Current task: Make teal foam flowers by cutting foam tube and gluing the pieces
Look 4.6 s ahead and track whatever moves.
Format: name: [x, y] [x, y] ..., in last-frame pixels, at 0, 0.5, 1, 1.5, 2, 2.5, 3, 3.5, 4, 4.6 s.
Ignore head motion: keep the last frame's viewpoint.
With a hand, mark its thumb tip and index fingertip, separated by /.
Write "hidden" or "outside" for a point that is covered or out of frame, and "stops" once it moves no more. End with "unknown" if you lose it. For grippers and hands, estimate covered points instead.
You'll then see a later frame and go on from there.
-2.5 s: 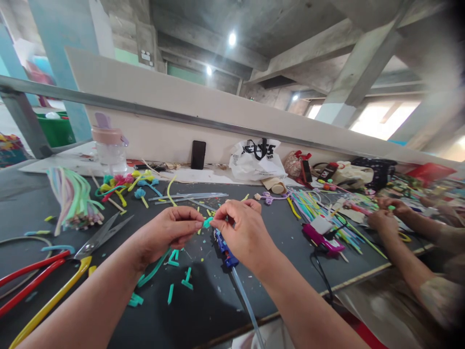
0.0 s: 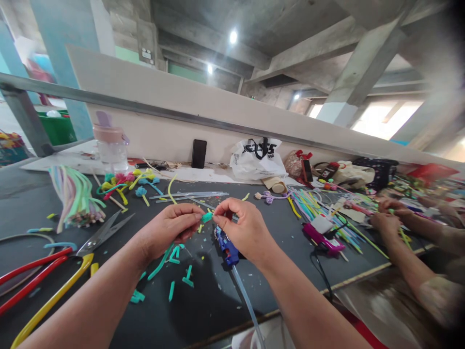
long teal foam tube: [206, 218] [206, 219] [207, 216] [207, 216] [208, 218] [207, 217] [208, 217] [206, 218] [209, 217] [198, 206]
left hand: [206, 215]/[207, 223] [208, 216]/[205, 226] [209, 221]/[208, 225] [209, 220]/[208, 226] [210, 221]/[210, 227] [211, 222]/[211, 219] [210, 222]/[211, 220] [210, 225]/[203, 219] [209, 223]/[208, 227] [204, 212]/[197, 216]
right hand: [216, 217]/[215, 220] [215, 218]/[216, 220] [214, 218]/[215, 220] [212, 218]/[209, 214] [213, 216]/[212, 219] [214, 214]/[212, 217] [214, 215]/[213, 217] [216, 214]/[213, 216] [215, 213]/[215, 218] [230, 207]/[227, 195]

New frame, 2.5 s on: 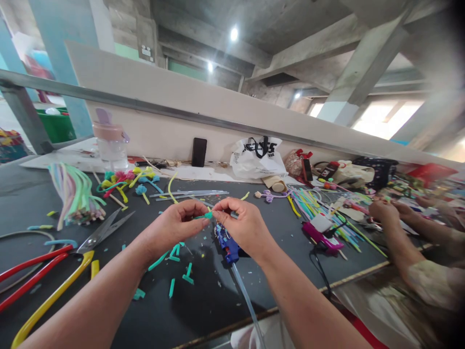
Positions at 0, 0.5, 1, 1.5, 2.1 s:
long teal foam tube: [208, 215] [208, 216] [206, 216] [209, 215] [199, 205]
left hand: [211, 220]/[211, 217] [210, 220]/[211, 218] [211, 223]/[203, 217] [209, 221]/[208, 225] [204, 210]/[198, 214]
right hand: [214, 212]/[213, 215] [215, 213]/[213, 216] [216, 212]/[213, 215] [216, 211]/[215, 217] [230, 205]/[227, 194]

